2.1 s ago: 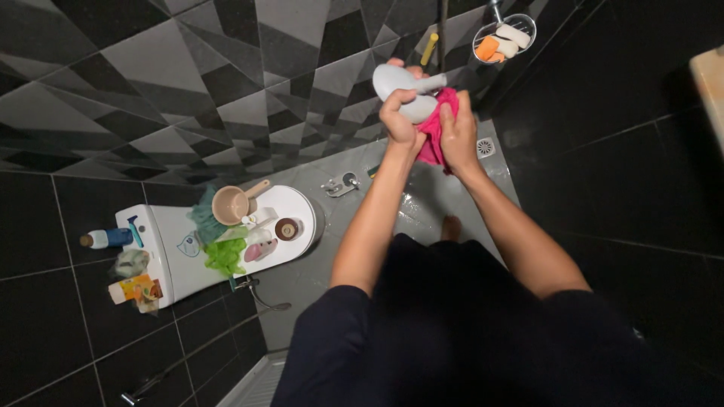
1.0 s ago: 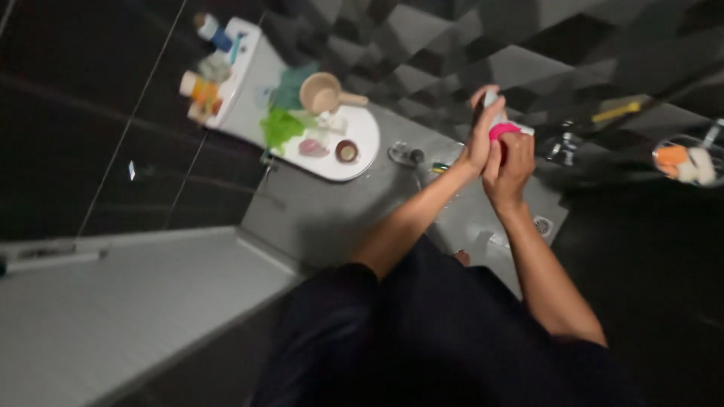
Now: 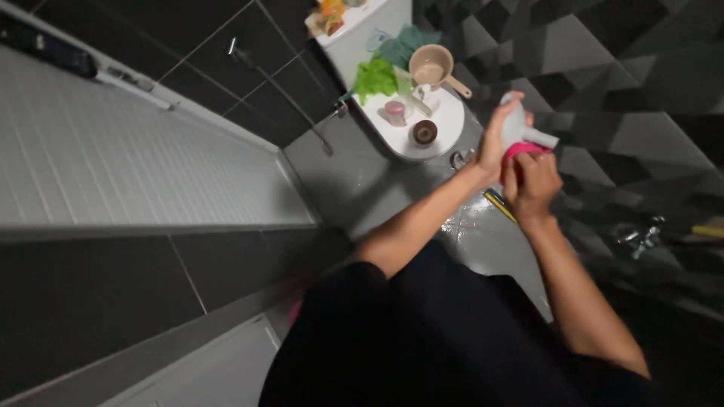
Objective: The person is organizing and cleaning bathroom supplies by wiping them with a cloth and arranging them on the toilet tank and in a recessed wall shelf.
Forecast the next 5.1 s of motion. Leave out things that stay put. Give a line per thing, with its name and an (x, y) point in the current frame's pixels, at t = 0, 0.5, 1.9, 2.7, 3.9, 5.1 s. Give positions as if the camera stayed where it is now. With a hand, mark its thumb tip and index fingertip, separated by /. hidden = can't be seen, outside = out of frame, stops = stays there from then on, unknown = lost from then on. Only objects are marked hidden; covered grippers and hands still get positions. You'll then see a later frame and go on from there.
pink cloth: (523, 151) (539, 146) (620, 159) (620, 173) (663, 213) (554, 226)
white leaf-shaped soap dish: (519, 127) (537, 124) (572, 167) (598, 157) (579, 179) (456, 156)
left hand: (510, 102)/(523, 96) (537, 104)/(549, 116) (587, 171)/(572, 177) (619, 155)/(611, 156) (589, 176)/(578, 143) (465, 143)/(447, 145)
right hand: (508, 155)/(513, 150) (529, 152)/(533, 150) (613, 177)/(616, 171) (631, 159)/(624, 164) outside/(698, 200) (594, 205)/(573, 215)

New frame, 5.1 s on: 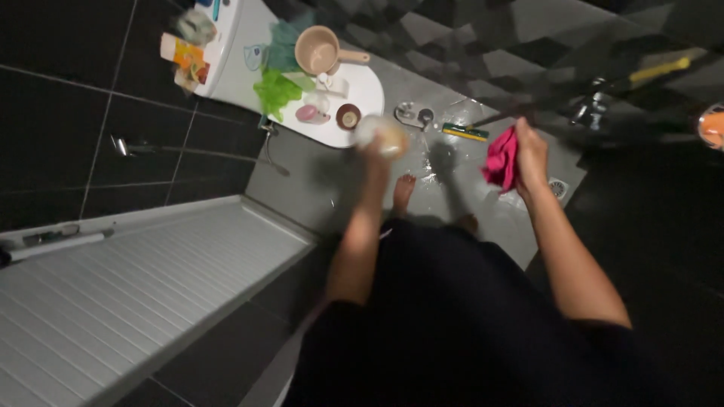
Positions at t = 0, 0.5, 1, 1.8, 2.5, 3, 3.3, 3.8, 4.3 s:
pink cloth: (501, 159) (446, 148) (454, 170) (423, 147) (387, 116) (386, 110) (382, 91) (381, 118) (374, 118)
white leaf-shaped soap dish: (382, 137) (335, 135) (347, 132) (353, 126) (352, 120) (352, 120) (349, 113) (357, 126) (352, 91)
left hand: (382, 122)/(370, 129) (335, 134)/(332, 134) (339, 126)/(338, 119) (349, 127)/(352, 123) (356, 124)/(352, 127) (355, 125)/(355, 129) (345, 135)/(344, 134) (359, 116)/(342, 112) (364, 112)/(341, 96)
right hand: (525, 122)/(513, 140) (444, 130)/(446, 132) (455, 154)/(457, 157) (417, 128)/(419, 133) (354, 112)/(360, 111) (352, 108)/(356, 104) (349, 103)/(352, 103) (363, 110)/(364, 108) (361, 114)/(362, 101)

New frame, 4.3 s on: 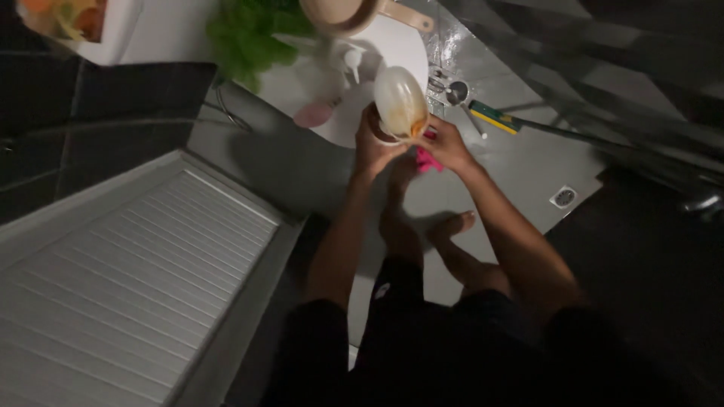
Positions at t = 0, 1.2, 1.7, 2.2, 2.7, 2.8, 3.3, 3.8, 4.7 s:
pink cloth: (428, 157) outside outside outside outside outside outside outside outside
white leaf-shaped soap dish: (400, 103) hidden hidden outside outside outside outside outside outside
white jar with brown lid: (385, 128) outside outside outside outside outside outside outside outside
left hand: (416, 147)/(381, 108) outside outside outside outside outside outside outside outside
right hand: (408, 144)/(412, 123) outside outside outside outside outside outside outside outside

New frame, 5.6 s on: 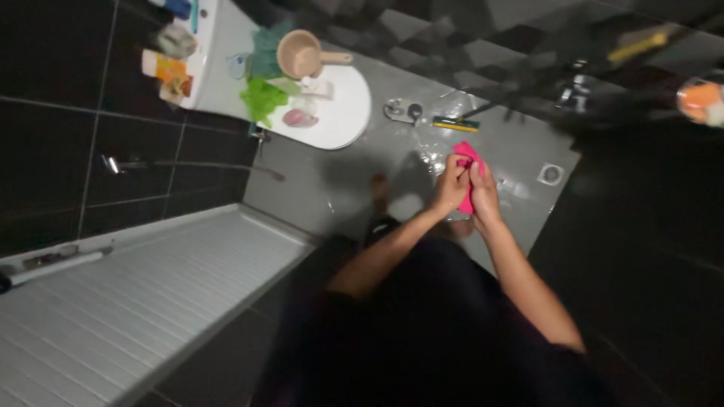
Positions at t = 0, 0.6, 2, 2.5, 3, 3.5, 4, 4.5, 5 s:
pink cloth: (467, 172) (387, 130) (605, 168) (597, 184) (517, 101) (391, 73) (370, 78) (390, 84) (353, 93)
orange soap bar: (698, 98) (698, 98) outside outside hidden hidden hidden hidden hidden
white shampoo pump bottle: (318, 88) (318, 88) (318, 88) (318, 88) (318, 88) (318, 88) (318, 88) (320, 92) (352, 53)
left hand: (470, 169)/(471, 160) (397, 133)/(394, 113) (598, 171)/(614, 155) (593, 186)/(607, 172) (522, 129)/(518, 110) (381, 106)/(376, 87) (301, 96)/(290, 81) (301, 86)/(304, 79) outside
right hand: (462, 169)/(459, 167) (622, 117)/(623, 115) outside outside (539, 108)/(514, 112) (397, 58)/(381, 70) (379, 60)/(367, 65) (399, 67)/(391, 71) (377, 52)/(364, 56)

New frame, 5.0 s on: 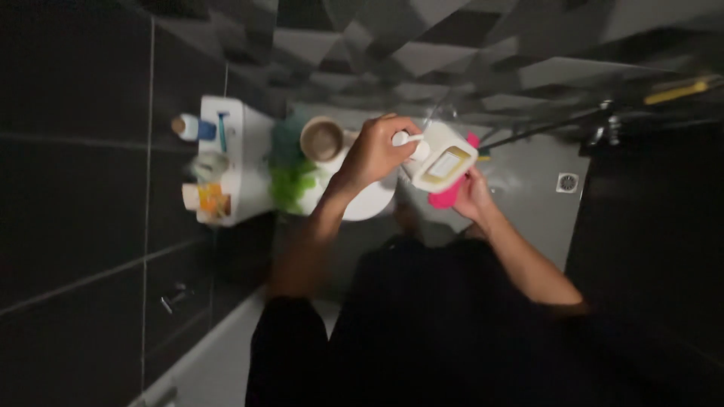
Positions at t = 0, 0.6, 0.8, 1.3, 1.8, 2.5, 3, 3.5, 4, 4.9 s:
pink cloth: (446, 196) (548, 231) (662, 231) outside outside outside outside outside outside outside
white shampoo pump bottle: (438, 158) (576, 182) (627, 197) outside outside outside outside outside outside outside
left hand: (412, 144)/(418, 134) (635, 223)/(605, 132) (672, 255)/(656, 208) outside outside outside outside outside outside outside
right hand: (466, 154)/(449, 159) (624, 217)/(588, 172) (641, 243)/(623, 195) outside outside outside outside outside outside outside

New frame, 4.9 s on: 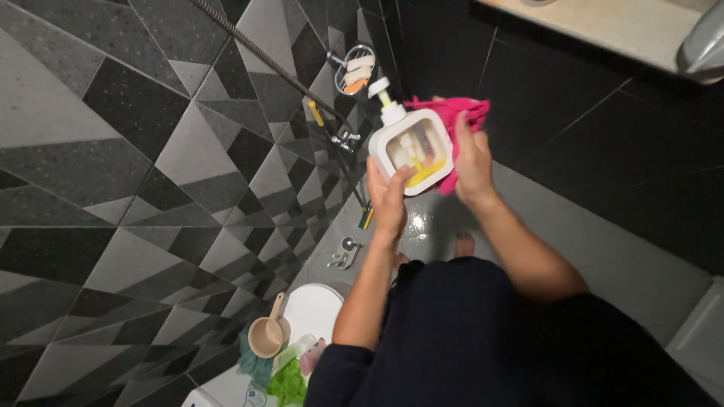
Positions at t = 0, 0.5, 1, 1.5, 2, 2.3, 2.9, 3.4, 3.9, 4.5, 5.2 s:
pink cloth: (455, 124) (459, 139) (582, 128) (656, 158) (619, 63) (606, 48) (606, 34) (437, 161) (345, 281) (334, 253) (410, 164)
white shampoo pump bottle: (412, 151) (429, 126) (562, 54) outside outside outside outside outside stops
left hand: (410, 166)/(392, 145) (434, 149)/(411, 127) (555, 96)/(517, 71) (652, 8)/outside (618, 26)/(591, 4) (606, 39)/(601, 3) (597, 36)/outside (441, 165)/(437, 157) (315, 288)/(338, 285) (302, 316)/(298, 313) (397, 135)/(407, 133)
right hand: (456, 131)/(440, 131) (432, 163)/(434, 130) (585, 122)/(566, 135) (690, 150)/(674, 140) (619, 18)/outside (609, 2)/outside outside (437, 124)/(440, 122) (341, 269)/(341, 264) (327, 246)/(335, 247) (417, 148)/(409, 168)

